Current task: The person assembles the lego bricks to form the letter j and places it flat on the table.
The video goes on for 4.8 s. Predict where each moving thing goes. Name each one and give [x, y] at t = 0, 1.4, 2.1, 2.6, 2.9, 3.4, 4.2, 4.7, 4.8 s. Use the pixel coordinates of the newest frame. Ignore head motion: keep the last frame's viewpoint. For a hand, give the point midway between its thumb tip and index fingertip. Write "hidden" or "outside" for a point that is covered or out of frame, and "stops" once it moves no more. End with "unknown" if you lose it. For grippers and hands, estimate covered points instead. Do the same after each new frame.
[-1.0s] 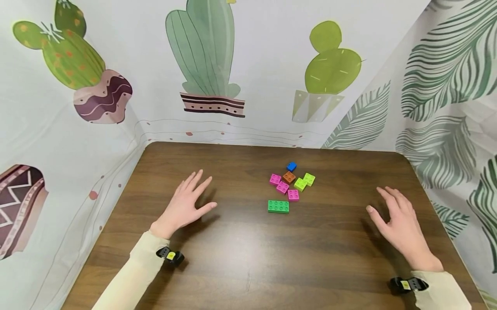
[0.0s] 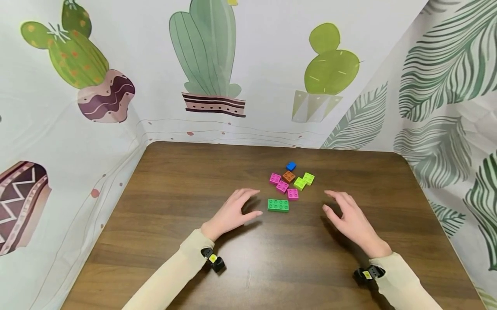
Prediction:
pink square lego brick: [293, 194] [293, 194] [293, 193] [294, 196] [295, 199] [293, 203] stops
left hand: [261, 202] [276, 203] [276, 205] stops
right hand: [327, 201] [296, 195] [293, 194] [296, 197] [297, 200] [293, 205] [290, 207] stops

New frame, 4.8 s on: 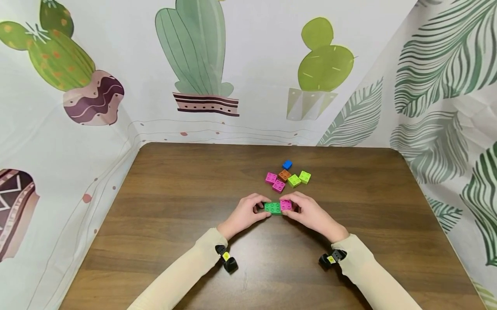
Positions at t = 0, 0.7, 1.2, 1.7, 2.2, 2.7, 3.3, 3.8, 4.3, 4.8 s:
left hand: [272, 209] [272, 209] [272, 209] [270, 204] [268, 193] [271, 186] [274, 180] stops

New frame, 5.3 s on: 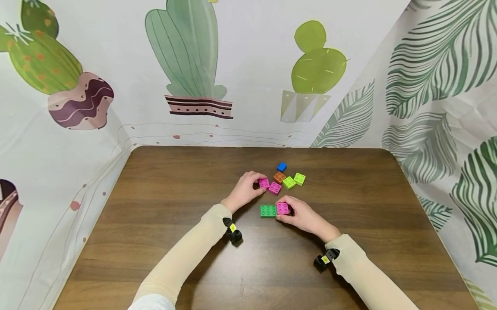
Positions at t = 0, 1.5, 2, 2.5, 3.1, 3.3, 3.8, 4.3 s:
pink square lego brick: [264, 183] [261, 191] [262, 196] [261, 201] [262, 206] stops
left hand: [268, 184] [265, 193] [266, 198] [264, 202] [265, 208] stops

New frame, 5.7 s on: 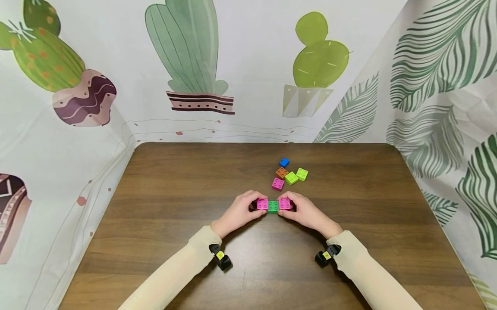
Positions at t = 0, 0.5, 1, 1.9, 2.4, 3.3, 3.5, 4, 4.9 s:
long green lego brick: [273, 206] [273, 206] [271, 207] [270, 207] [268, 207] [263, 207] stops
pink square lego brick: [284, 203] [284, 204] [282, 203] [281, 204] [279, 205] [274, 206] stops
pink square lego brick: [262, 204] [262, 204] [260, 204] [259, 204] [259, 206] [254, 206] stops
right hand: [279, 208] [280, 208] [280, 208] [282, 205] [280, 207] [284, 197] [286, 190] [282, 185] [281, 187]

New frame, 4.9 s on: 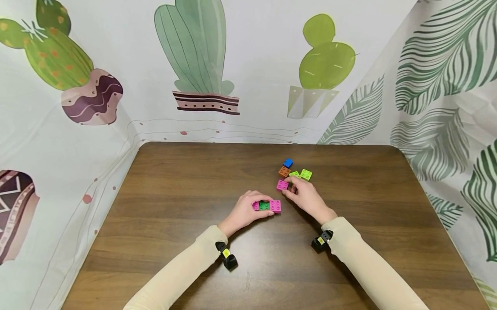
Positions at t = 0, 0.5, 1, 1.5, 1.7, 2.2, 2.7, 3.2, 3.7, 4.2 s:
pink square lego brick: [283, 185] [282, 192] [285, 197] [287, 196] [286, 197] [283, 200] [276, 201] stops
right hand: [284, 188] [285, 195] [287, 200] [290, 199] [289, 200] [285, 202] [280, 204] stops

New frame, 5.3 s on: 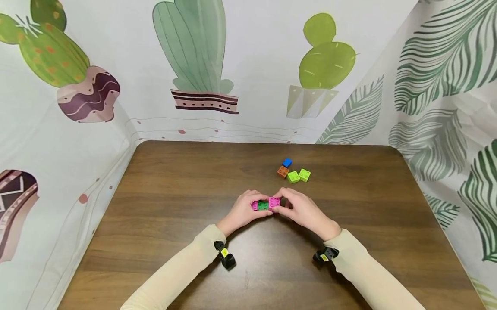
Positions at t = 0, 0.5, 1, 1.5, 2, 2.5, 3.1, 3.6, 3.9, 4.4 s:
right hand: [275, 207] [275, 207] [275, 207] [275, 207] [274, 207] [277, 206] [298, 191] [311, 176] stops

